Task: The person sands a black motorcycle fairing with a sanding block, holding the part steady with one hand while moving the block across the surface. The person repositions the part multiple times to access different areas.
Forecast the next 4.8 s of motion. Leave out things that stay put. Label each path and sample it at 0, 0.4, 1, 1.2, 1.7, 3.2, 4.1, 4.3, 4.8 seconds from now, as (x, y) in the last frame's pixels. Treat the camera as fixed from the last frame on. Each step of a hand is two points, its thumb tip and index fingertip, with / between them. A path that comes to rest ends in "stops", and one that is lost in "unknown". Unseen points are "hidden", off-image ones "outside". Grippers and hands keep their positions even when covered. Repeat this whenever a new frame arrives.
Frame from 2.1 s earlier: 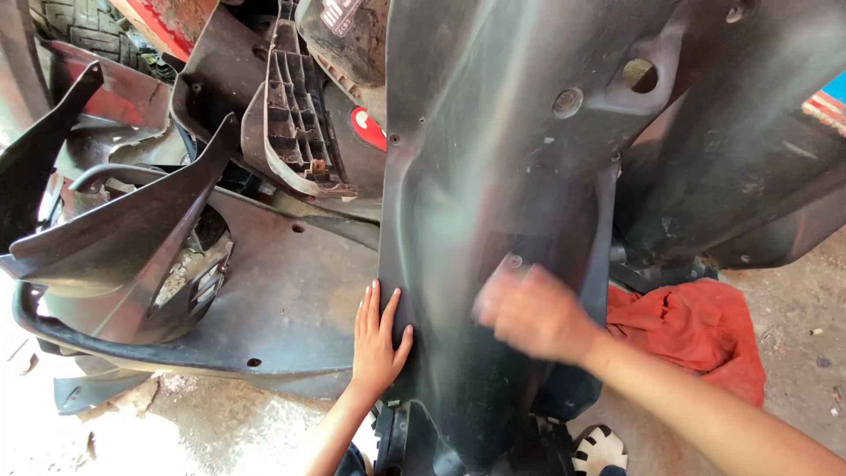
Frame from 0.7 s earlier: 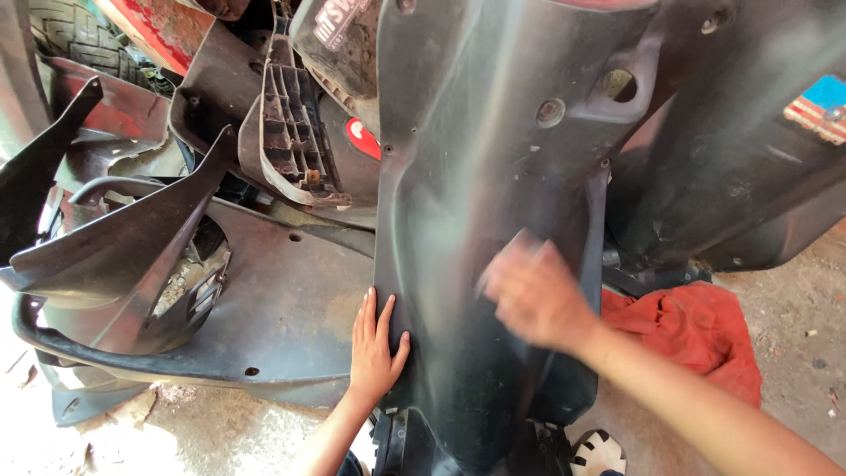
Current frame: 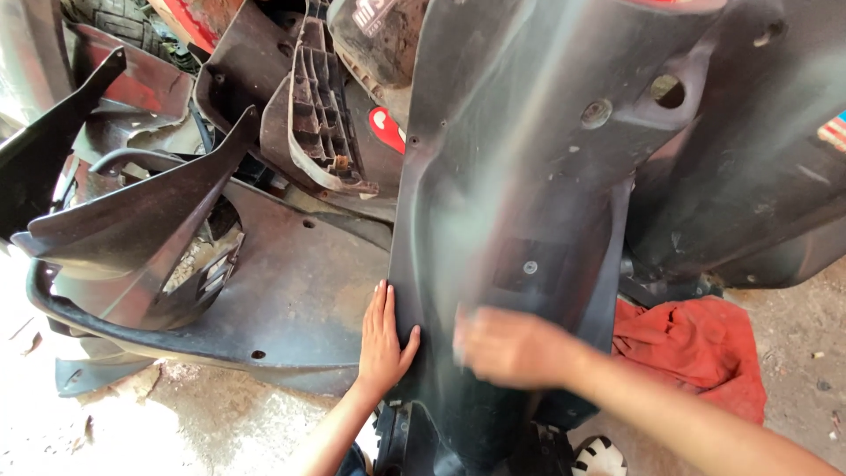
small reddish-gray sanding pad: (468, 336) (473, 352) (470, 364) (554, 185) (514, 183) (488, 185) (502, 182) (477, 229) (457, 237)
left hand: (416, 329)/(386, 288) (416, 330)/(387, 287) (417, 329)/(391, 288) (418, 329)/(392, 288) (417, 327)/(391, 286) (420, 332)/(419, 294) stops
right hand: (476, 365)/(464, 349) (487, 385)/(472, 375) (488, 388)/(479, 380) (533, 220)/(529, 207) (494, 230)/(485, 206) (481, 224)/(468, 199) (487, 221)/(482, 204) (469, 269)/(460, 247) (453, 274)/(443, 251)

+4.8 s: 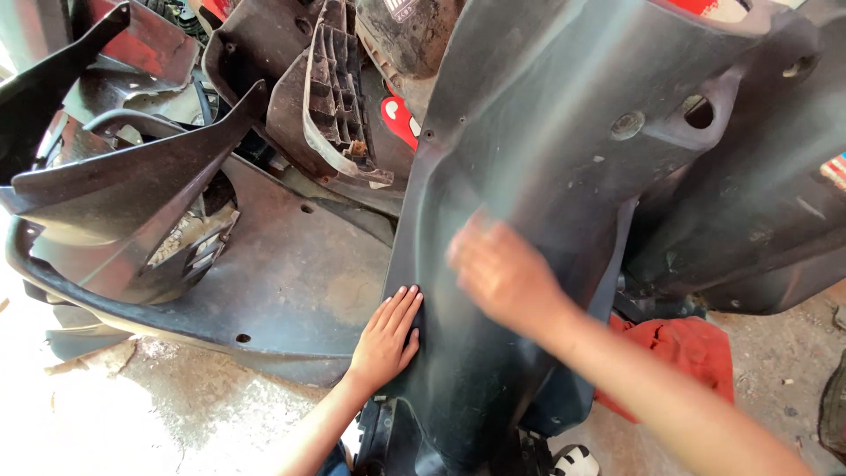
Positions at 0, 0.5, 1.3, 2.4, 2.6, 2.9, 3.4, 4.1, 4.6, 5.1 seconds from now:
small reddish-gray sanding pad: (471, 238) (457, 251) (498, 175) (462, 198) (435, 275) (453, 218) (444, 227) (435, 231) (432, 239) (429, 235)
left hand: (415, 332)/(417, 293) (415, 331)/(418, 293) (417, 334)/(419, 295) (416, 333)/(418, 293) (416, 331)/(417, 292) (416, 333)/(419, 294) (413, 331)/(409, 317) (413, 329)/(399, 287) stops
right hand: (463, 275)/(455, 251) (453, 294)/(443, 267) (480, 228)/(473, 203) (453, 241)/(448, 223) (440, 313)/(430, 291) (447, 264)/(439, 244) (442, 271)/(435, 257) (452, 228)/(456, 223) (443, 253)/(443, 242) (424, 273)/(424, 257)

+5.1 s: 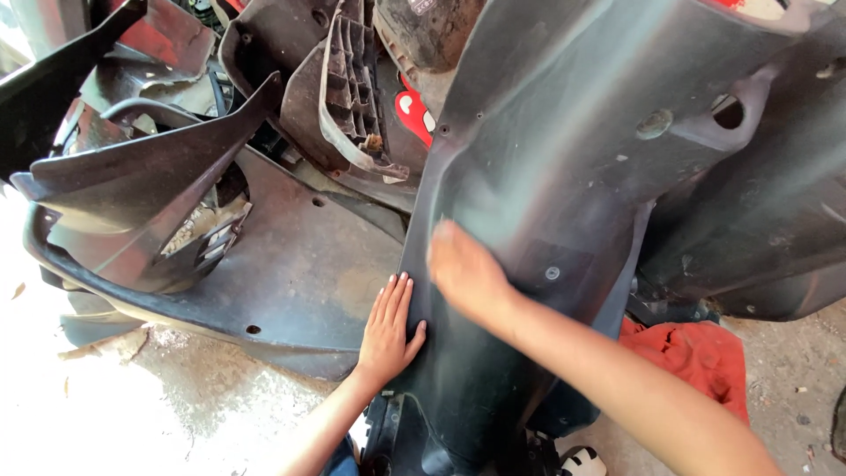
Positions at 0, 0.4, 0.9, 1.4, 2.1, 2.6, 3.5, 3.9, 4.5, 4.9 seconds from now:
small reddish-gray sanding pad: (442, 233) (437, 273) (444, 231) (445, 245) (504, 139) (483, 187) (485, 196) (494, 162) (475, 175) (471, 157)
right hand: (436, 270)/(437, 255) (436, 305)/(430, 292) (440, 267)/(437, 259) (450, 261)/(441, 258) (472, 195)/(472, 176) (472, 234)/(465, 209) (464, 243)/(461, 215) (469, 207)/(472, 186) (460, 212)/(459, 184) (451, 191)/(452, 165)

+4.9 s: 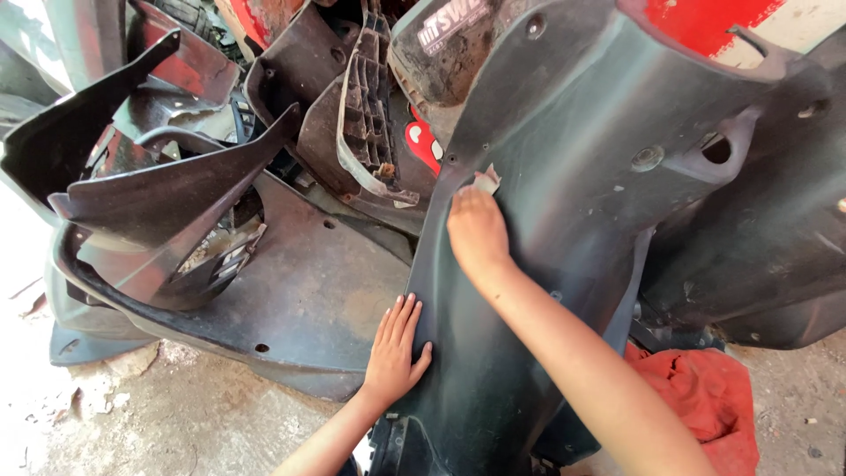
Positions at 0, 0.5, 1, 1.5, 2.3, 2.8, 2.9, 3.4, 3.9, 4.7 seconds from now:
black plastic motorcycle fairing: (546, 257) (547, 258) (555, 254) (551, 260) (545, 263) (559, 263) (558, 262) (557, 254) (553, 259) (566, 248)
small reddish-gray sanding pad: (481, 185) (470, 192) (445, 276) (458, 267) (446, 203) (425, 244) (427, 239) (425, 252) (423, 301) (423, 313)
left hand: (428, 346)/(416, 302) (429, 347)/(417, 302) (431, 343)/(411, 310) (429, 349)/(409, 311) (430, 353)/(398, 311) (433, 353)/(401, 311) (433, 354)/(400, 312) (433, 352)/(391, 310) (423, 338)/(418, 298) (563, 232)/(620, 118)
right hand: (461, 216)/(462, 191) (449, 223)/(447, 202) (433, 306)/(428, 284) (454, 310)/(440, 273) (445, 233)/(438, 201) (417, 270)/(419, 247) (418, 261)/(421, 239) (422, 277)/(419, 255) (422, 329)/(418, 303) (425, 311)/(422, 291)

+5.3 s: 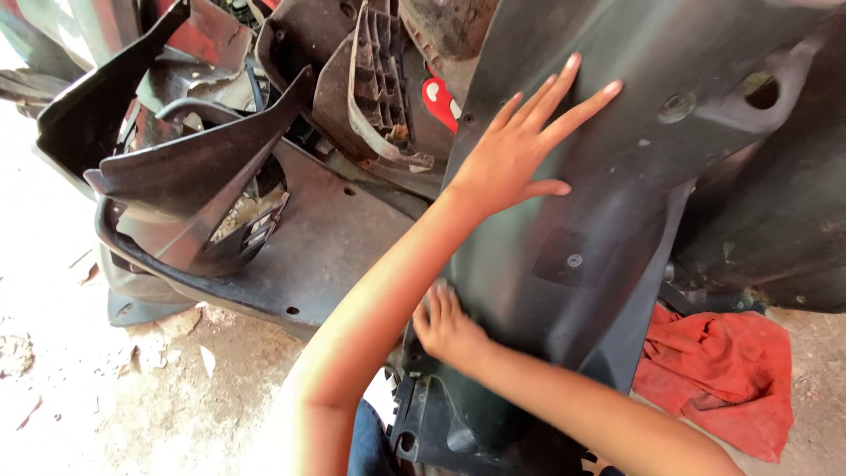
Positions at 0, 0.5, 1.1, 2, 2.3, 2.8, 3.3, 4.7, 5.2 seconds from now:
black plastic motorcycle fairing: (568, 216) (565, 224) (536, 227) (543, 314) (543, 359) (496, 330) (493, 340) (494, 350) (506, 360)
small reddish-gray sanding pad: (436, 291) (467, 304) (638, 293) (698, 414) (722, 464) (723, 432) (753, 398) (751, 463) (776, 473)
left hand: (560, 198)/(610, 89) (497, 171)/(498, 122) (429, 238)/(418, 231) (479, 272)/(461, 216) (452, 277)/(442, 241) (455, 263)/(451, 230) (456, 261)/(453, 233) (416, 270)/(421, 233) (456, 328)/(431, 240)
right hand: (432, 320)/(425, 295) (489, 311)/(472, 288) (648, 290)/(637, 297) (678, 409)/(659, 414) (755, 453)/(725, 445) (753, 400)/(714, 411) (775, 367)/(743, 385) (780, 437)/(753, 444) (801, 449)/(782, 455)

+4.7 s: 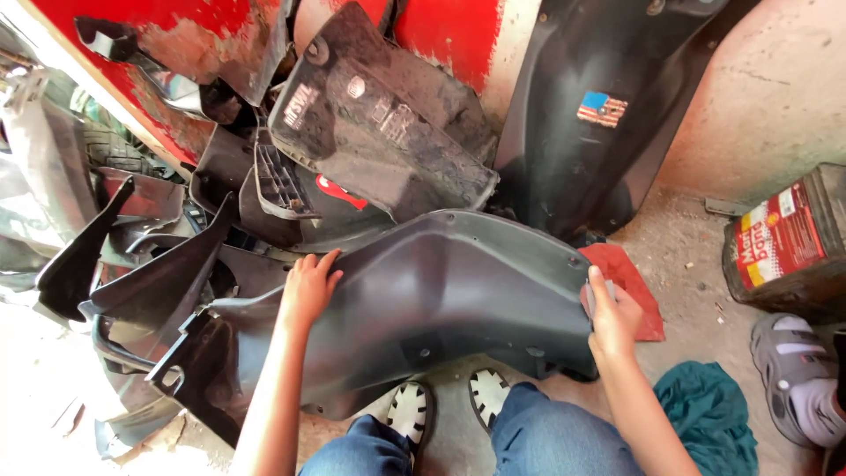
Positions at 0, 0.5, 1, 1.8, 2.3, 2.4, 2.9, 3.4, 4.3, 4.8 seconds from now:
small reddish-gray sanding pad: (594, 299) (599, 293) (476, 244) (461, 263) (461, 266) (459, 274) (452, 290) (452, 269) (448, 256) (428, 285)
left hand: (343, 277)/(337, 251) (379, 298)/(338, 246) (380, 310)/(334, 248) (409, 305)/(367, 236) (413, 297)/(403, 251) stops
right hand: (597, 273)/(590, 287) (599, 270)/(598, 281) (478, 250)/(481, 235) (460, 281)/(453, 268) (460, 288)/(456, 259) (461, 294)/(453, 270) (459, 311)/(448, 278) (459, 292)/(453, 265) (444, 294)/(439, 269) (434, 296)/(427, 274)

